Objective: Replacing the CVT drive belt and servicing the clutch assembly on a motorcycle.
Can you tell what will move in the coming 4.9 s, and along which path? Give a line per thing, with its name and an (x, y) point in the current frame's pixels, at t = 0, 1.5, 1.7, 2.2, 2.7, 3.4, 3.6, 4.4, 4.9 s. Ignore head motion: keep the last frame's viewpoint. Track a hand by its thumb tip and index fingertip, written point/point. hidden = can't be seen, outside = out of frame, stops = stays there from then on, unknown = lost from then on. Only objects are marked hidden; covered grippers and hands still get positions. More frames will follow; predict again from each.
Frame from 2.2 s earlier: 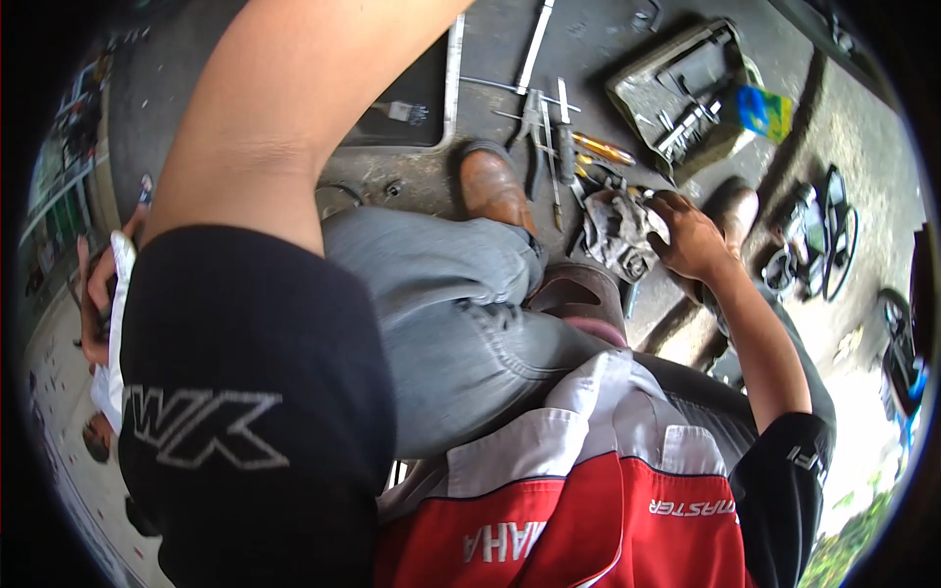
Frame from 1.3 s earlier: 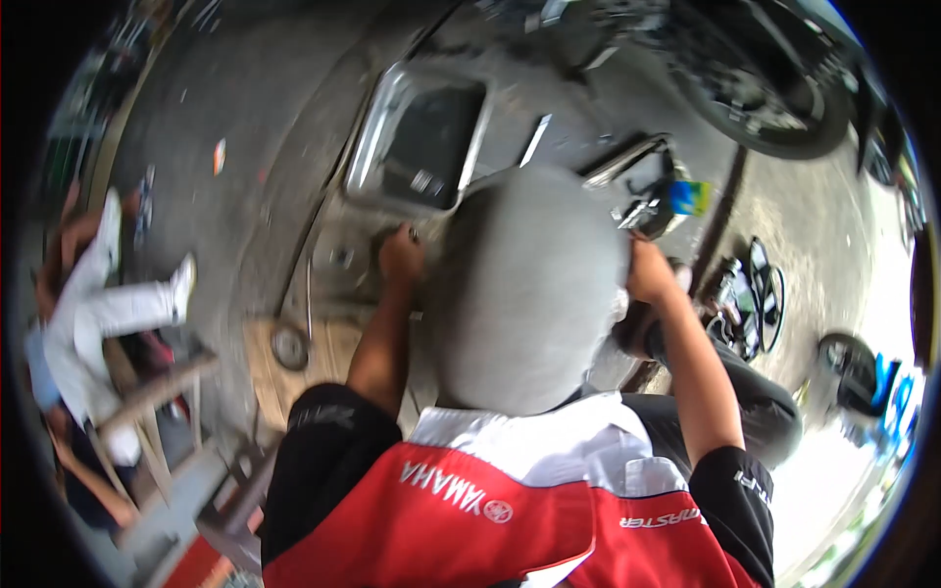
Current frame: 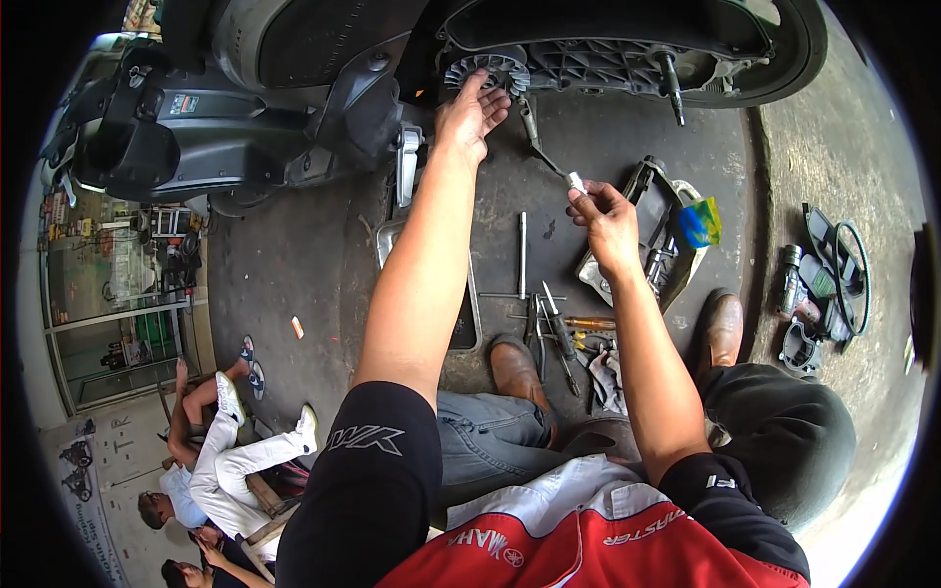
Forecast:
small silver socket: (576, 182) (495, 86) (490, 87) (491, 88) (494, 85) (491, 89) (493, 86) (490, 83) (535, 155)
left hand: (485, 71)/(491, 85) (485, 68)/(486, 90) (483, 74)/(484, 96) (482, 76)/(492, 97) (487, 69)/(488, 93) (484, 70)/(482, 94) (484, 72)/(487, 92) (484, 69)/(490, 83) (514, 112)/(525, 123)
right hand: (572, 191)/(578, 189) (513, 88)/(485, 104) (508, 86)/(482, 106) (503, 85)/(485, 102) (509, 84)/(484, 99) (500, 85)/(480, 102) (504, 81)/(482, 102) (488, 82)/(482, 96) (522, 163)/(538, 169)

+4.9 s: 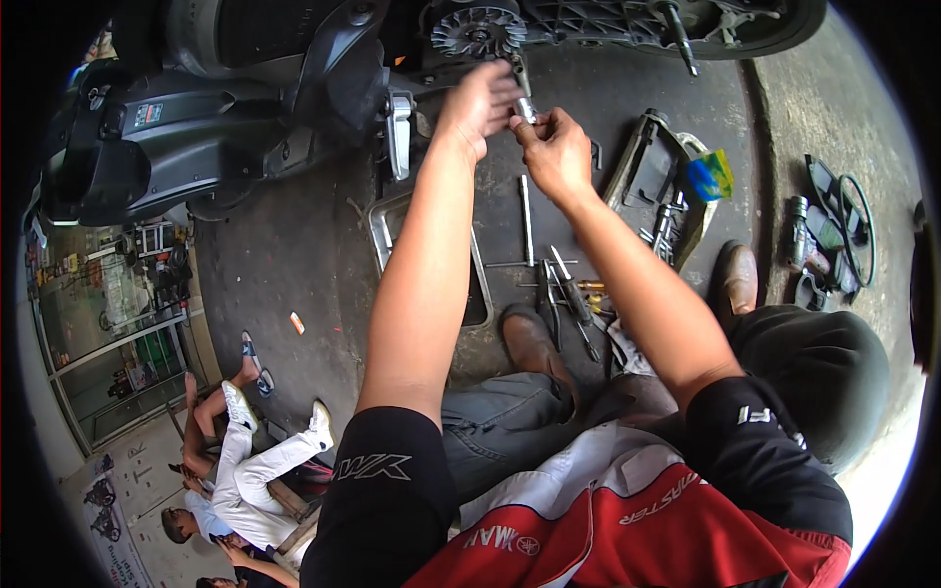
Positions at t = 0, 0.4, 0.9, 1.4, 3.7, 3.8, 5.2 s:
cordless impact wrench: (803, 245) (803, 245) (789, 241) (761, 283) (513, 119) (508, 117) (479, 116)
small silver socket: (526, 110) (617, 145) hidden hidden hidden hidden hidden
large dark impact socket: (797, 206) (797, 206) (785, 201) (734, 232) (634, 221) (634, 221) hidden
left hand: (499, 66)/(511, 79) (619, 121)/(632, 127) (714, 261)/(704, 268) (762, 237)/(736, 231) (504, 51)/(483, 61) (500, 51)/(479, 62) (483, 40)/(451, 20)
right hand: (513, 120)/(531, 126) (773, 156)/(770, 124) (802, 260)/(804, 226) (779, 289)/(770, 250) (549, 144)/(542, 102) (543, 142)/(536, 101) (508, 133)/(499, 99)

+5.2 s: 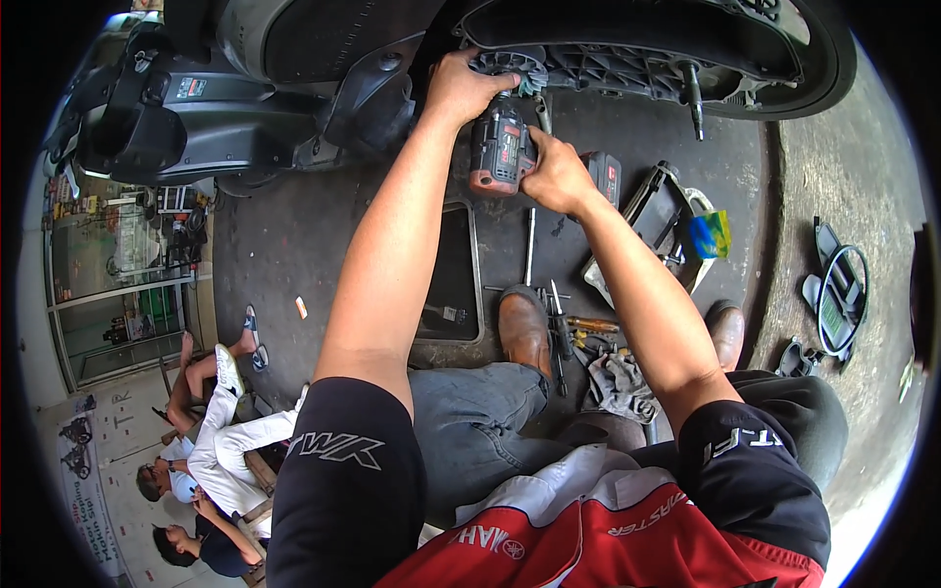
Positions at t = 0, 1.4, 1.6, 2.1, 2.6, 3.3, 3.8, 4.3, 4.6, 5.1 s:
right hand: (526, 173)/(524, 138) (540, 174)/(540, 157) unknown

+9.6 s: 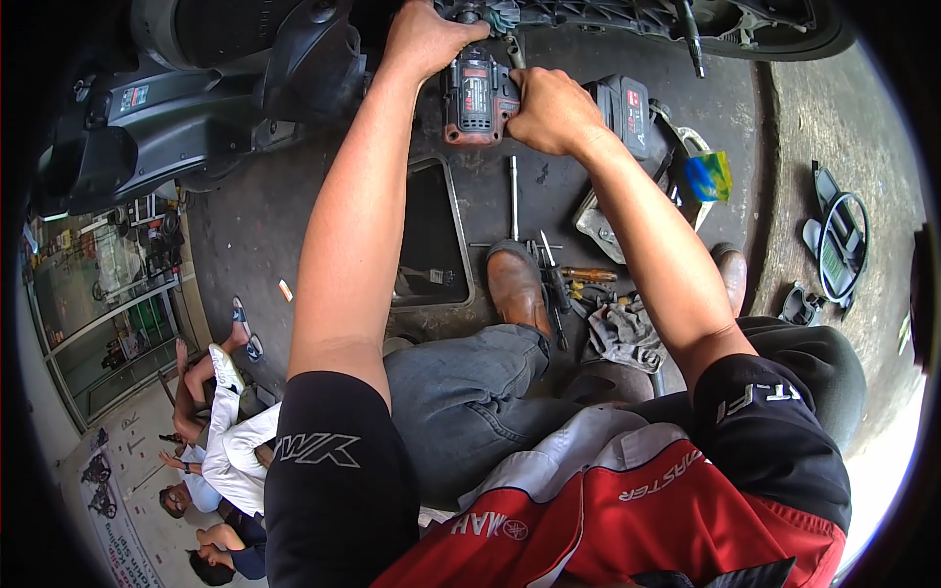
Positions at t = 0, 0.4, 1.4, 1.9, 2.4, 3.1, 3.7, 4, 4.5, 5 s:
right hand: (522, 118)/(522, 96) (520, 118)/(520, 97) (518, 118)/(517, 97) (518, 120)/(512, 96) (518, 118)/(512, 92) (515, 117)/(510, 72) (515, 117)/(508, 85) stops

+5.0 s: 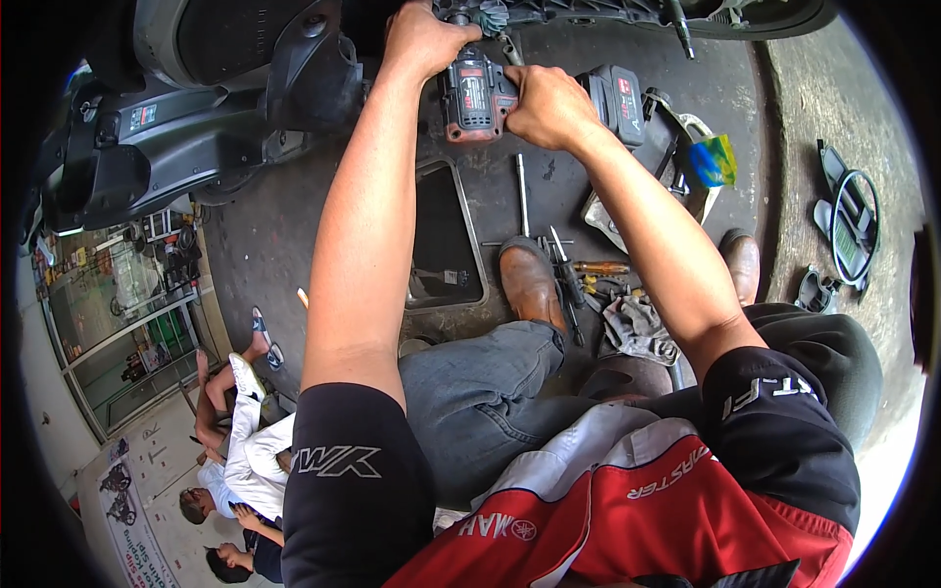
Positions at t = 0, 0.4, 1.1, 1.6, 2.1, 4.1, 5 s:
cordless impact wrench: (475, 98) (476, 98) (478, 95) (476, 96) (476, 94) (619, 320) (619, 320)
small silver socket: (460, 19) (460, 21) (463, 18) (461, 19) hidden (595, 277) (595, 277)
left hand: (475, 30)/(439, 10) (477, 31)/(443, 11) (477, 30)/(449, 3) (477, 29)/(442, 8) (483, 33)/outside (485, 294)/(467, 285) (318, 314)/(287, 295)
right hand: (519, 114)/(511, 85) (520, 112)/(510, 77) (516, 111)/(509, 75) (518, 111)/(511, 80) (518, 111)/(513, 70) (767, 150)/(769, 141) (828, 250)/(834, 238)

